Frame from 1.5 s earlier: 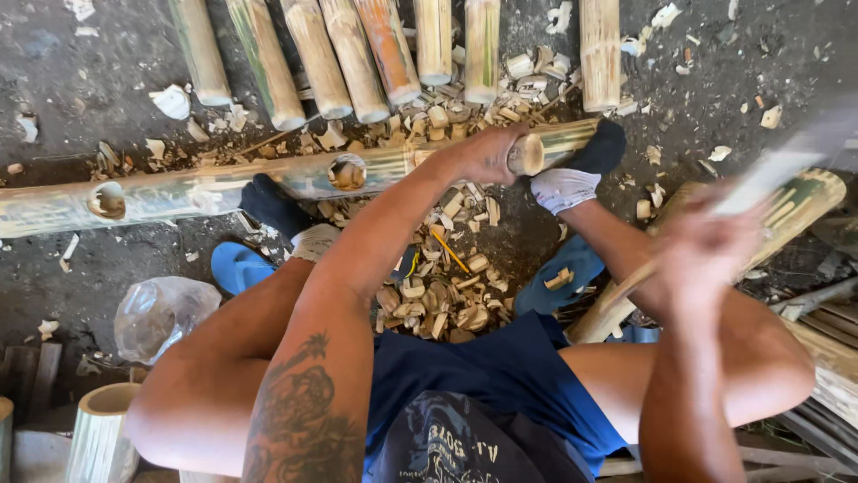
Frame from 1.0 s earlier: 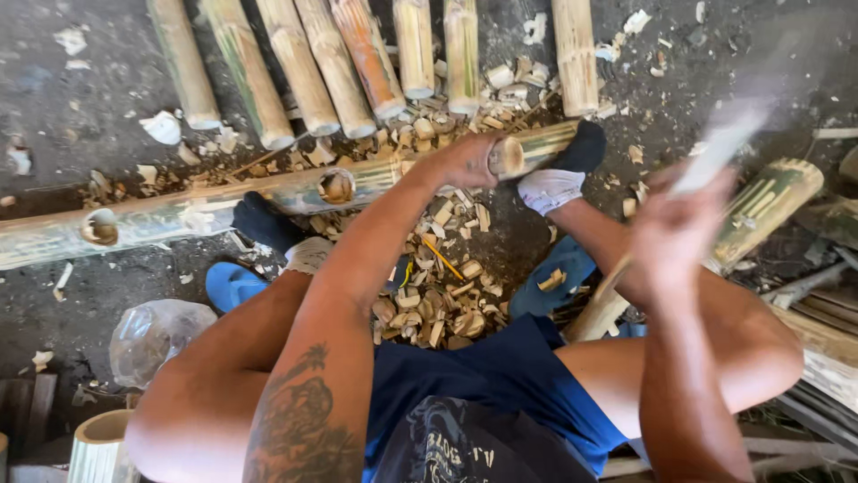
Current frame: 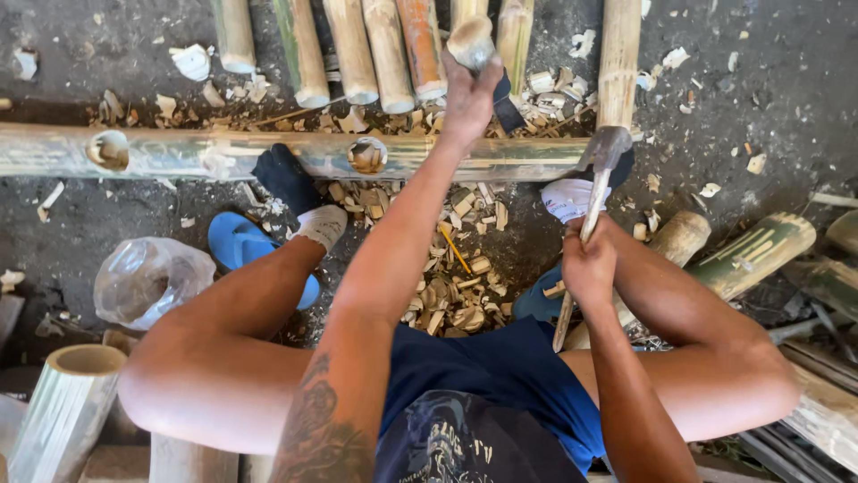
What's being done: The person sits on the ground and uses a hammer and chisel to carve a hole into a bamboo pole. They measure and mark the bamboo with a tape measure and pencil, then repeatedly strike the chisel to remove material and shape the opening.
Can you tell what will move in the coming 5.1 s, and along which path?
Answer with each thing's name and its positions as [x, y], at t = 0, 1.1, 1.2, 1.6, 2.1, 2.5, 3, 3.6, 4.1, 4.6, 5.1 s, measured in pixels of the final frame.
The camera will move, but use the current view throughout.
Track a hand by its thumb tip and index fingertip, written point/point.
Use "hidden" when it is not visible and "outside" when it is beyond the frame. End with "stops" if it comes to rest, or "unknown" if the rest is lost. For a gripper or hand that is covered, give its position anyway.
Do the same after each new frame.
claw hammer with wooden handle: [594, 208] [429, 72] [384, 103] [288, 51] [242, 61] [313, 111] [353, 137] [472, 128] [540, 185] [518, 206] [512, 166]
chisel with wooden handle: [488, 74] [373, 142] [391, 144] [389, 143] [387, 146] [398, 143] [402, 150] [400, 155] [452, 103] [398, 113] [400, 121]
left hand: [505, 54]/[456, 41] [394, 128]/[372, 121] [411, 131]/[409, 125] [414, 132]/[404, 127] [418, 135]/[413, 129] [425, 131]/[416, 123] [430, 140]/[421, 129] [425, 149]/[417, 141] [477, 92]/[469, 75] [404, 95]/[396, 86] [419, 117]/[416, 105]
right hand: [575, 229]/[577, 224] [461, 129]/[457, 94] [427, 137]/[421, 106] [376, 110]/[369, 84] [366, 124]/[347, 91] [394, 134]/[384, 107] [416, 151]/[408, 129] [495, 169]/[497, 149] [534, 208]/[532, 203] [509, 225]/[510, 217] [506, 187]/[507, 180]

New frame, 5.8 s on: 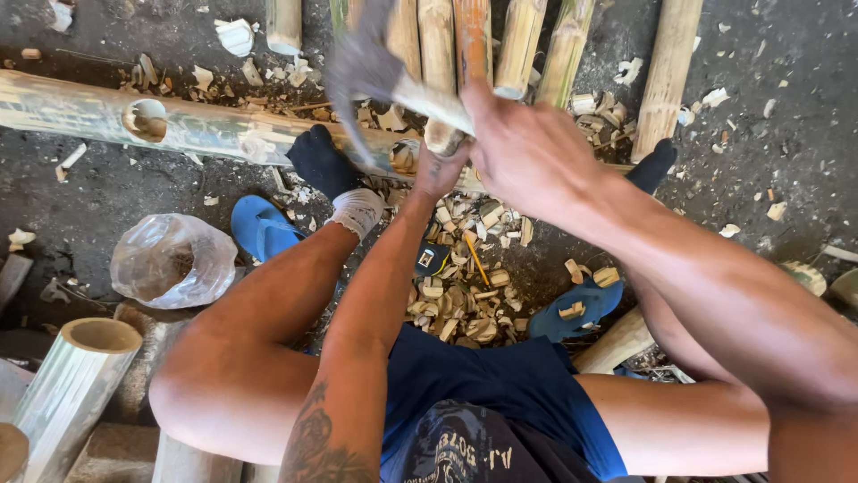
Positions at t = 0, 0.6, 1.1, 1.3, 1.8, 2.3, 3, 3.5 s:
claw hammer with wooden handle: [432, 102] [454, 45] [514, 72] [486, 142] [502, 165] [602, 186] [589, 215] [599, 182]
chisel with wooden handle: [444, 138] [453, 135] [457, 146] [458, 150] [464, 159] [474, 116] [456, 125] [452, 132]
left hand: [472, 137]/[468, 124] [479, 138]/[477, 126] [482, 144]/[480, 135] [488, 143]/[476, 123] [488, 149]/[473, 126] [512, 115]/[506, 105] [478, 126]/[469, 109] [475, 136]/[472, 126]
right hand: [507, 146]/[499, 120] [516, 108]/[512, 83] [525, 105]/[524, 83] [527, 165]/[523, 145] [531, 185]/[533, 173] [596, 218]/[596, 209] [581, 239]/[581, 231] [586, 208]/[589, 197]

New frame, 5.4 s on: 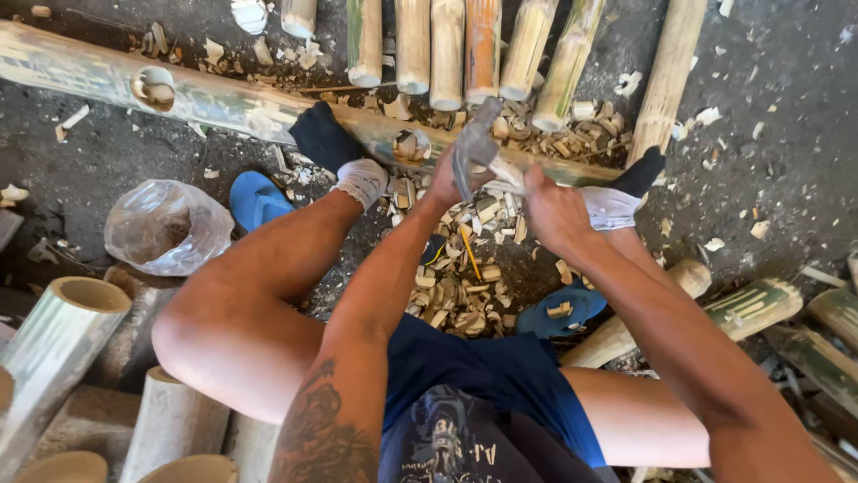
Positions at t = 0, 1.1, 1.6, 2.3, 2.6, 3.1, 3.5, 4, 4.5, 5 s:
claw hammer with wooden handle: [507, 172] [601, 188] [600, 192] [590, 92] [689, 56] [664, 54] [564, 164] [594, 184] [632, 141] [676, 113]
chisel with wooden handle: [468, 166] [501, 98] [503, 95] [512, 102] [521, 112] [525, 122] [506, 139] [492, 110] [514, 134] [511, 139]
left hand: [500, 169]/[487, 135] [521, 104]/[496, 61] [525, 93]/[515, 60] [541, 118]/[522, 85] [542, 122]/[528, 97] [542, 133]/[530, 108] [518, 153]/[493, 117] [516, 99]/[503, 76] [538, 146]/[532, 114] [539, 161]/[515, 115]
right hand: [536, 186]/[544, 181] [587, 206]/[590, 201] [587, 211]/[590, 209] [603, 131]/[617, 98] [635, 81]/[635, 62] [644, 89]/[661, 54] [568, 197]/[577, 181] [593, 208]/[590, 199] [620, 178]/[630, 164] [656, 163]/[672, 136]

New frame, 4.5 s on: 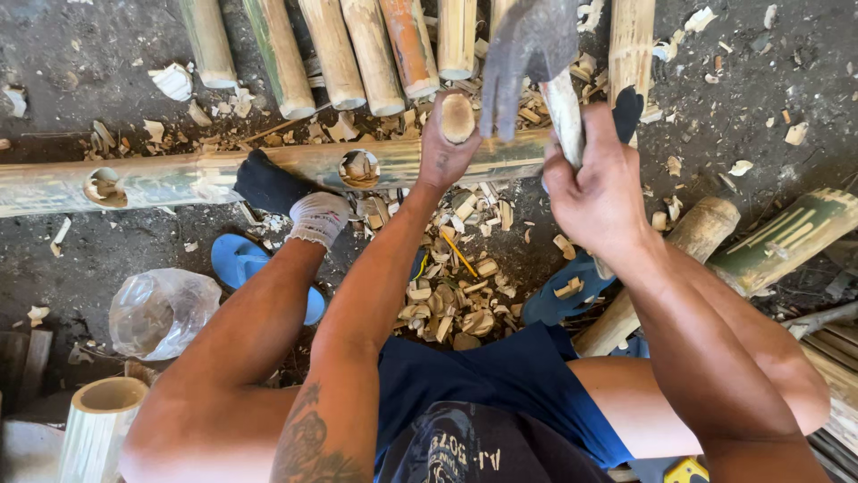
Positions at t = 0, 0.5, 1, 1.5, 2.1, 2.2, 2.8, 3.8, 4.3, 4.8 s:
claw hammer with wooden handle: [564, 114] [593, 78] [588, 112] [564, 105] [532, 159] [537, 161] [533, 181] [554, 144] [555, 139] [561, 152]
chisel with wooden handle: [454, 125] [456, 128] [462, 141] [468, 137] [446, 103] [443, 102] [413, 77] [423, 110] [431, 73] [391, 100]
left hand: [484, 129]/[466, 97] [493, 142]/[453, 101] [501, 152]/[482, 119] [496, 142]/[486, 118] [466, 114]/[435, 88] [463, 111]/[429, 79] [396, 51]/[362, 30] [448, 106]/[422, 83] [454, 66]/[442, 41] [413, 94]/[411, 83]
right hand: [562, 157]/[569, 140] [588, 140]/[595, 107] [577, 166]/[584, 143] [567, 157]/[575, 136] [529, 184]/[533, 174] [535, 186]/[535, 177] [529, 203]/[527, 196] [542, 170]/[551, 160] [542, 158]/[554, 146] [546, 173]/[556, 162]

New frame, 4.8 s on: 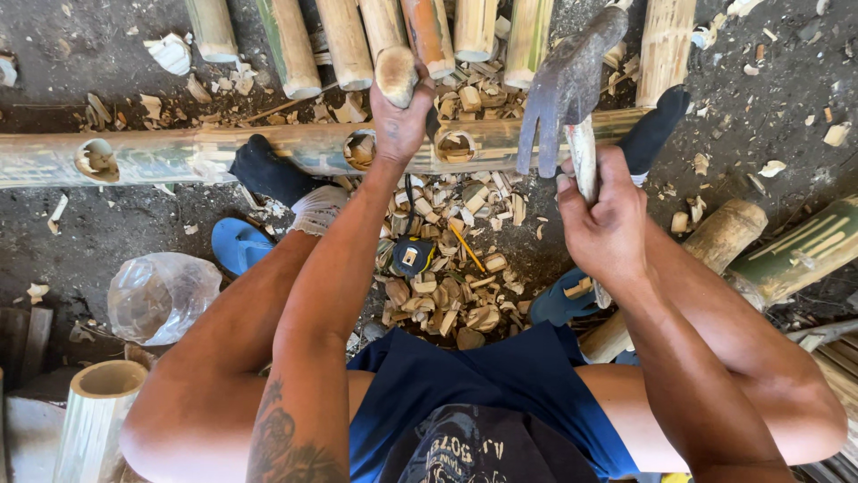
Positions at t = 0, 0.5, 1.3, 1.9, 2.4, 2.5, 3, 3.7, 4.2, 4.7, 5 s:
claw hammer with wooden handle: [582, 154] [575, 155] [583, 138] [512, 138] [455, 119] [445, 125] [453, 112] [493, 114] [589, 159] [609, 164] [657, 135]
chisel with wooden handle: [405, 91] [411, 100] [414, 115] [415, 125] [414, 124] [414, 124] [420, 115] [436, 87] [450, 62] [464, 77] [462, 86]
left hand: [428, 86]/[426, 74] [440, 101]/[437, 86] [445, 113]/[442, 95] [431, 126]/[433, 101] [447, 122]/[442, 98] [447, 119]/[442, 95] [451, 113]/[450, 102] [484, 137]/[464, 110] [489, 70]/[456, 31] [487, 84]/[482, 39] [483, 103]/[481, 68]
right hand: [564, 176]/[576, 165] [558, 180]/[570, 171] [569, 156]/[589, 132] [493, 147]/[503, 127] [472, 125]/[480, 114] [486, 127]/[477, 117] [494, 138]/[491, 116] [508, 149]/[515, 121] [574, 179]/[580, 176] [591, 174]/[597, 174] [617, 153]/[635, 136]

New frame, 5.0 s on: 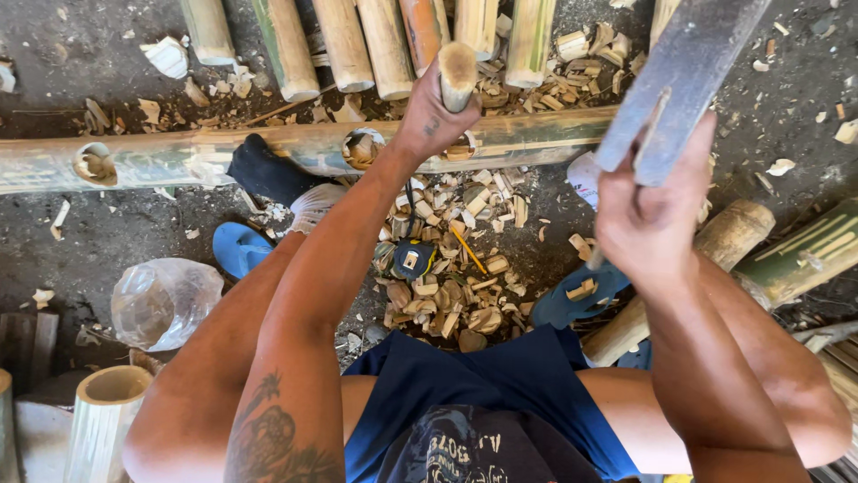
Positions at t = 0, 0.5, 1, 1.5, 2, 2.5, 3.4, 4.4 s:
claw hammer with wooden handle: [650, 134] [793, 57] [746, 53] [584, 98] [557, 137] [587, 150] [621, 132] [563, 99]
chisel with wooden handle: [456, 87] [454, 110] [454, 112] [445, 112] [494, 133] [497, 146] [457, 92] [435, 130]
left hand: [477, 103]/[475, 68] [472, 123]/[467, 86] [471, 124]/[461, 97] [466, 128]/[460, 104] [507, 156]/[510, 123] [509, 172]/[516, 143] [483, 98]/[466, 64] [469, 137]/[446, 107]
right hand: [610, 152]/[628, 135] [611, 120]/[605, 109] [581, 123]/[576, 95] [537, 147]/[539, 125] [551, 168]/[559, 155] [576, 174]/[578, 167] [598, 156]/[604, 145] [554, 166]/[559, 144]

